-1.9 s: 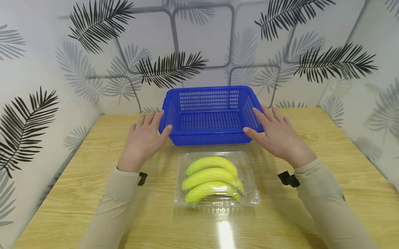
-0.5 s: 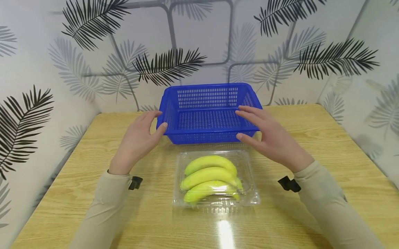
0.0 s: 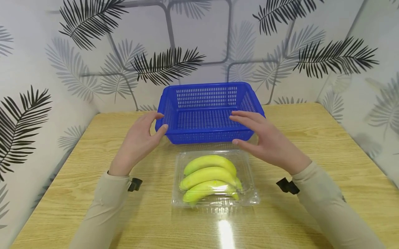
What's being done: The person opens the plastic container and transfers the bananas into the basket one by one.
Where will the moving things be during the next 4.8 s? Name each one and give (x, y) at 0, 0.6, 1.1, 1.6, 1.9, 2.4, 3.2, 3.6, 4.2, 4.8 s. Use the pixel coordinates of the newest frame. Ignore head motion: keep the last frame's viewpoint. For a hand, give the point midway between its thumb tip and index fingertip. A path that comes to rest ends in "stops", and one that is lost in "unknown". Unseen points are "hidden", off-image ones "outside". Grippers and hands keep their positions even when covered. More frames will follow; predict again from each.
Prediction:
left hand: (169, 121) (175, 127) (176, 133) (177, 139) (175, 142) (176, 150) (177, 162) (178, 167) stops
right hand: (230, 130) (226, 140) (219, 148) (217, 154) (216, 159) (213, 171) (210, 183) (209, 185) (212, 187) (214, 188)

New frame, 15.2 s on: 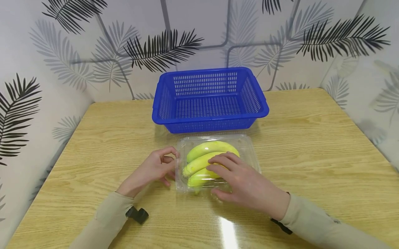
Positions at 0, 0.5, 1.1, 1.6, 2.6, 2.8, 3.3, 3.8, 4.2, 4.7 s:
right hand: (210, 175) (211, 173) (208, 173) (203, 172) (203, 172) (205, 171) (205, 171) (205, 170) (205, 170) (200, 170)

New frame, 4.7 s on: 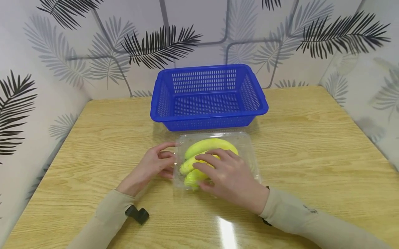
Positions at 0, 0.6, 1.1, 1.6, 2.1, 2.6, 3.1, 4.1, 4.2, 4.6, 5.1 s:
right hand: (199, 168) (192, 174) (190, 174) (189, 175) (189, 173) (193, 165) (191, 167) (213, 168) (216, 168) (232, 164) (239, 161)

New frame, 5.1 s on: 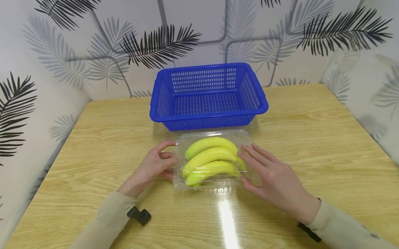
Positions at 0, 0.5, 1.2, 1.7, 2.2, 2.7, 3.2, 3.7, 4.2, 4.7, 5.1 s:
right hand: (238, 161) (242, 161) (244, 162) (245, 160) (245, 158) (244, 156) (249, 153) (252, 151) (254, 149) (254, 143) (255, 140)

